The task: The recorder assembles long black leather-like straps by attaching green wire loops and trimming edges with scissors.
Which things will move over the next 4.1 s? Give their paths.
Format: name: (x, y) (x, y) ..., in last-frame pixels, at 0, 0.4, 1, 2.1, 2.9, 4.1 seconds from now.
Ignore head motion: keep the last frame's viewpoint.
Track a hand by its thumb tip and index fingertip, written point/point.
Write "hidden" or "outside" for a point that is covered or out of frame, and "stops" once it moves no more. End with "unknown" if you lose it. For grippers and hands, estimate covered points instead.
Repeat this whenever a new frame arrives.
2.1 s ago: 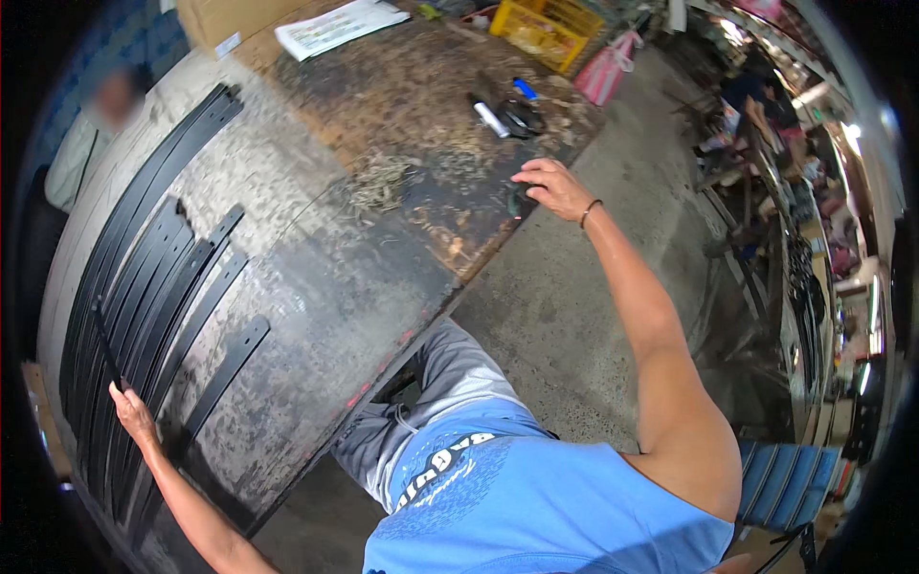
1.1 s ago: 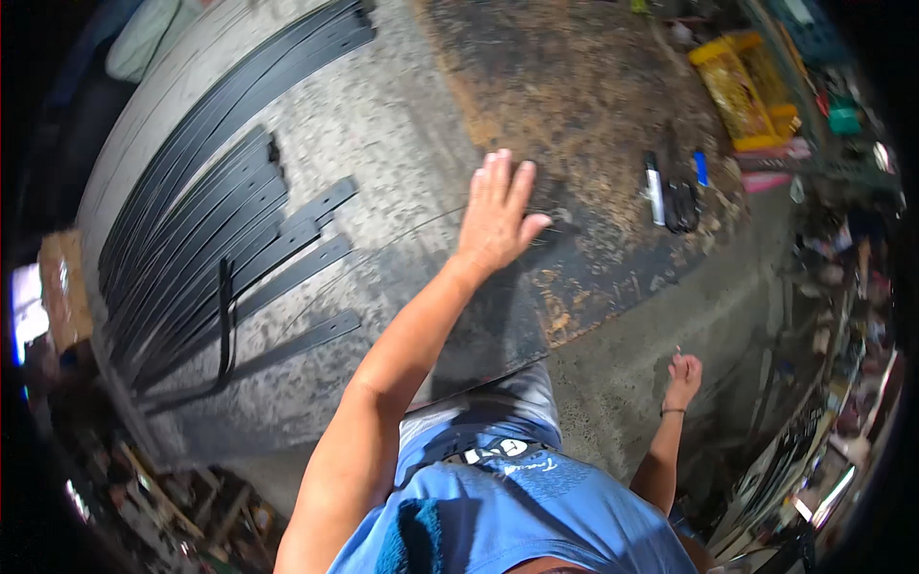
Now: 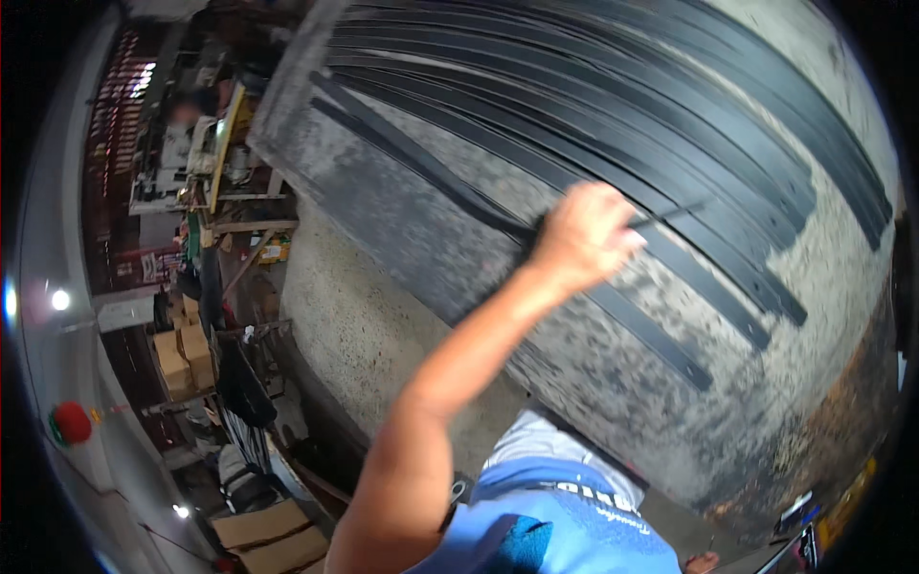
long black leather strap: (495, 220) (520, 228) (592, 351) (596, 351) (597, 354) (590, 346)
short curved green wire tool: hidden hidden (622, 545) (706, 538) (683, 494) (708, 491)
left hand: (633, 245)/(627, 216) (657, 228)/(670, 214) (648, 415)/(676, 407) (687, 432)/(688, 437) (684, 431)/(684, 434) (698, 421)/(699, 423)
right hand: (704, 551)/(703, 550) (687, 570)/(688, 560) (617, 540)/(620, 539) (720, 501)/(722, 497) (692, 457)/(697, 459) (715, 453)/(713, 456)

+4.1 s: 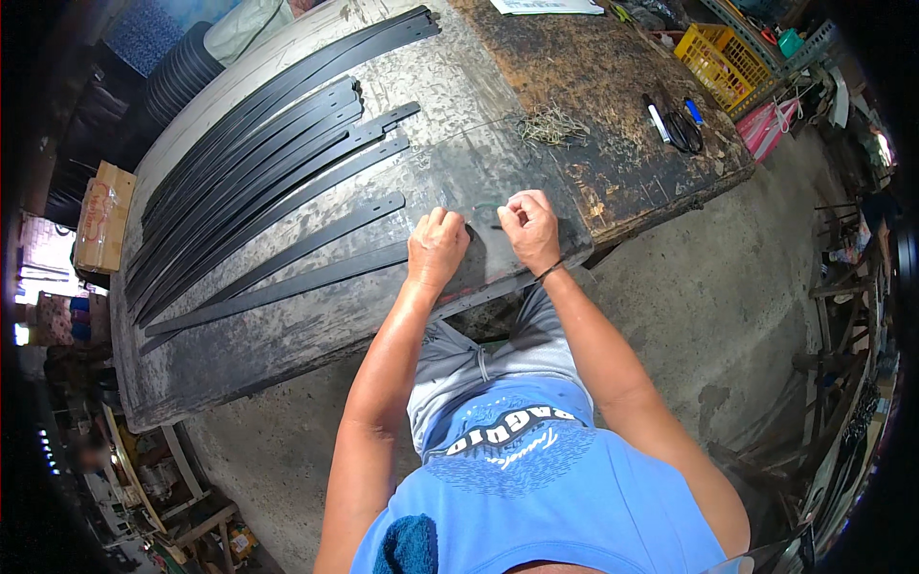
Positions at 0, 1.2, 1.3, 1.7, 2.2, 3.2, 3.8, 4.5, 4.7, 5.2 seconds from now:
short curved green wire tool: (494, 202) (493, 198) (494, 195) (499, 192) (503, 185) (493, 211) (483, 231) stops
left hand: (461, 225)/(459, 224) (490, 294)/(494, 285) (512, 350)/(514, 343) (442, 246)/(442, 233) (457, 240)/(462, 224) (463, 245)/(464, 240) (457, 241)/(456, 237) (457, 243)/(457, 239) (454, 264)/(446, 264) (456, 269)/(447, 274)
right hand: (501, 209)/(509, 212) (502, 204)/(508, 207) (504, 199)/(508, 204) (510, 197)/(510, 198) (516, 194)/(519, 200) (506, 215)/(514, 218) (493, 234)/(499, 231) stops

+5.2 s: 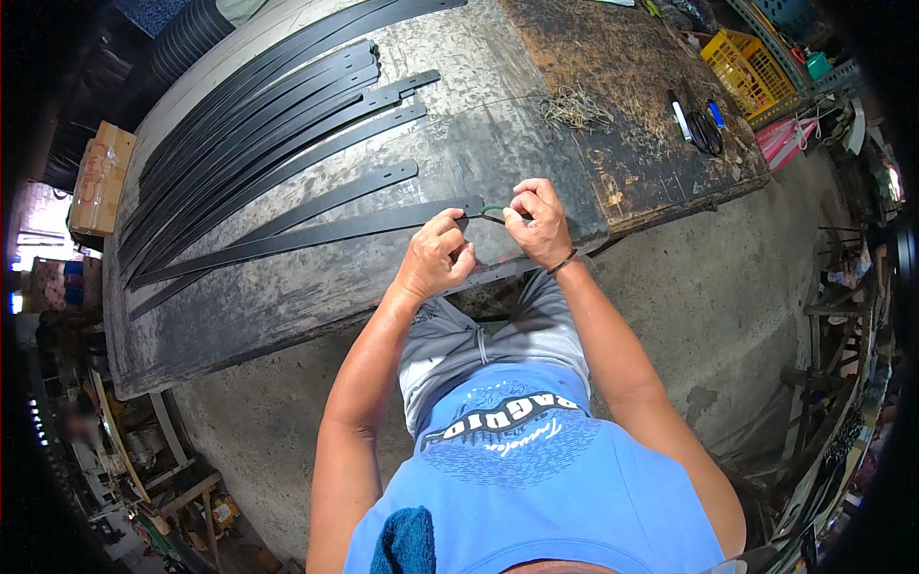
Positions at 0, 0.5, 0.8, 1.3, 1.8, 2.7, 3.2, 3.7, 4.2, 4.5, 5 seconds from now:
short curved green wire tool: (498, 208) (515, 185) (511, 186) (499, 191) (498, 193) (498, 193) (509, 179) (498, 192) (498, 192) (506, 180) (499, 191)
left hand: (466, 245)/(457, 249) (482, 241)/(480, 217) (485, 242)/(481, 215) (487, 243)/(482, 214) (486, 243)/(483, 214) (487, 242)/(483, 214) (479, 221)/(474, 196) (472, 220)/(460, 210) (471, 220)/(461, 209) (477, 218)/(475, 198) (476, 220)/(464, 202)
right hand: (509, 211)/(514, 210) (526, 193)/(532, 197) (522, 193)/(528, 195) (509, 197)/(516, 195) (509, 199)/(515, 196) (509, 198)/(515, 196) (522, 189)/(528, 192) (509, 199)/(515, 195) (510, 200)/(516, 196) (518, 191)/(524, 191) (510, 199)/(517, 196)

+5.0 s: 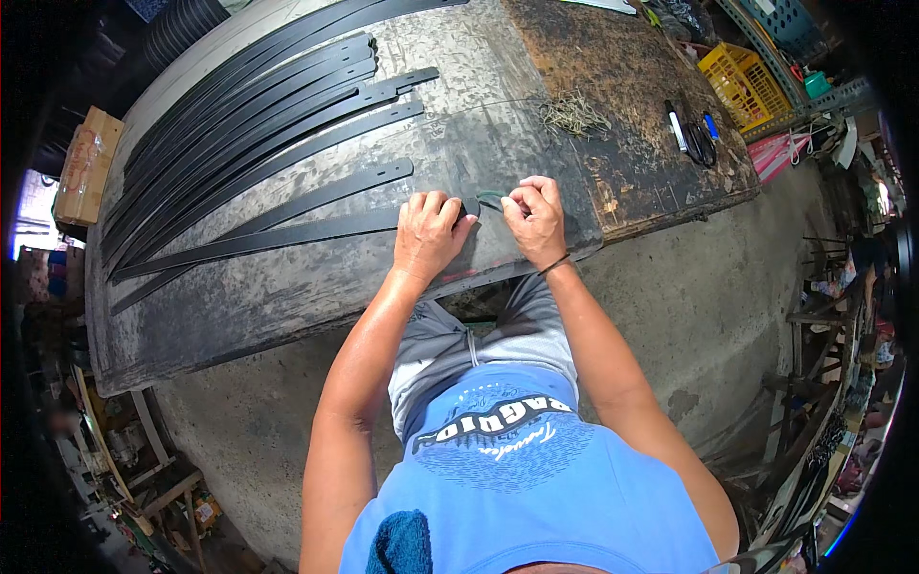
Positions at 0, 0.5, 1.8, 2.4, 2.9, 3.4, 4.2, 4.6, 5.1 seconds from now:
long black leather strap: (294, 234) (296, 233) (284, 239) (262, 263) (233, 258) (238, 234) (251, 220) (254, 213) (254, 213)
long black leather strap: (257, 174) (257, 174) (257, 174) (257, 174) (257, 174) (257, 174) (257, 174) (257, 174) (247, 211)
short curved green wire tool: (494, 194) (506, 181) (532, 169) (689, 300) (672, 313) (656, 326) hidden hidden hidden
left hand: (469, 222)/(458, 204) (469, 224)/(470, 197) (456, 234)/(461, 205) (433, 232)/(423, 211) (434, 195)/(418, 180) (400, 178)/(381, 140) (402, 168)/(381, 143) (378, 151)/(366, 139) (321, 145)/(315, 136)
right hand: (504, 202)/(512, 199) (515, 195)/(522, 195) (544, 183)/(544, 186) (690, 303)/(686, 304) (674, 323)/(672, 323) (660, 333)/(659, 334) (662, 358)/(659, 362) (656, 370)/(653, 371) (657, 372)/(656, 372)

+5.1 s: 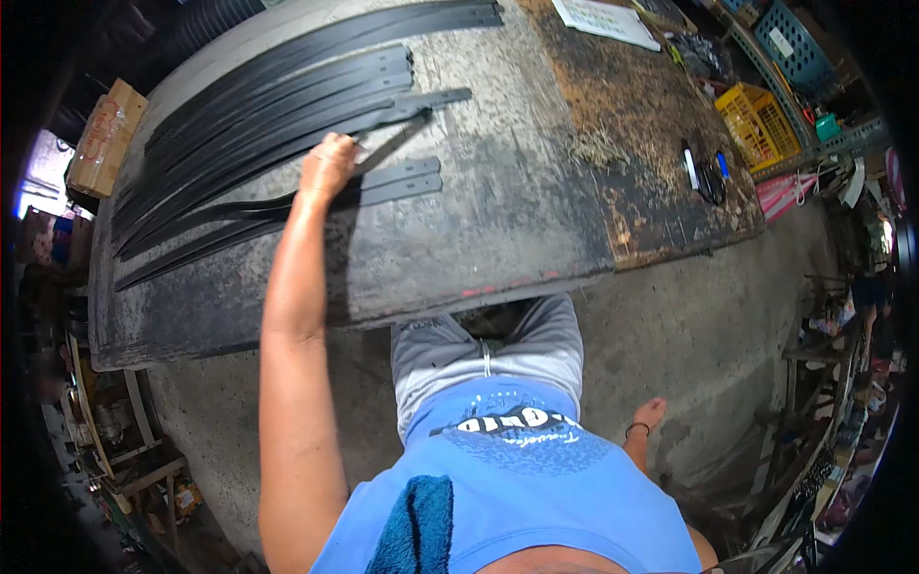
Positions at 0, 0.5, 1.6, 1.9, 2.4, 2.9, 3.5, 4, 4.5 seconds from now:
long black leather strap: (273, 205) (308, 247) (314, 284) (342, 278) (311, 259) stops
short curved green wire tool: hidden hidden (660, 363) (669, 371) (684, 386) (596, 210) (506, 233) (506, 231) (528, 211)
left hand: (356, 151)/(351, 142) (460, 247)/(444, 196) (538, 297)/(533, 259) (549, 287)/(548, 255) (429, 251)/(421, 218) (483, 241)/(484, 235) (478, 237)/(479, 235) (477, 238)/(477, 237) (494, 268)/(491, 240)
right hand: (653, 401)/(653, 401) (651, 381)/(649, 381) (665, 369)/(665, 363) (658, 379)/(656, 378) (686, 380)/(680, 381) (610, 225)/(607, 223) (516, 238)/(522, 235) (516, 239)/(523, 236) (538, 219)/(542, 225)

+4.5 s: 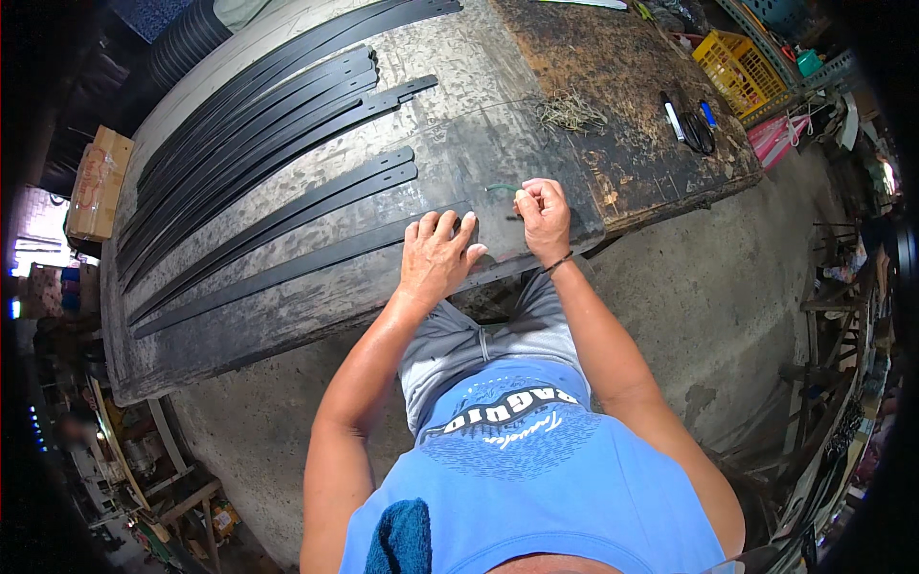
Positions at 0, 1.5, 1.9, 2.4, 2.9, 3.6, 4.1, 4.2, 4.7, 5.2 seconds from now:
short curved green wire tool: (505, 185) (487, 209) (486, 209) (487, 208) (666, 234) (677, 225) (686, 219) (653, 201) (495, 212) (488, 220)
left hand: (478, 248)/(471, 220) (462, 214)/(461, 214) (461, 213)/(459, 213) (459, 214)/(458, 211) (504, 328)/(495, 326) (439, 224)/(442, 214) (474, 231)/(475, 217) (474, 233)/(477, 221) (465, 227)/(465, 225) (466, 227)/(465, 224)
right hand: (517, 192)/(523, 197) (499, 214)/(504, 210) (498, 213)/(503, 210) (498, 211)/(505, 208) (670, 248)/(669, 243) (677, 349)/(675, 346) (687, 235)/(688, 227) (658, 218)/(658, 211) (504, 215)/(512, 216) (498, 225)/(505, 221)

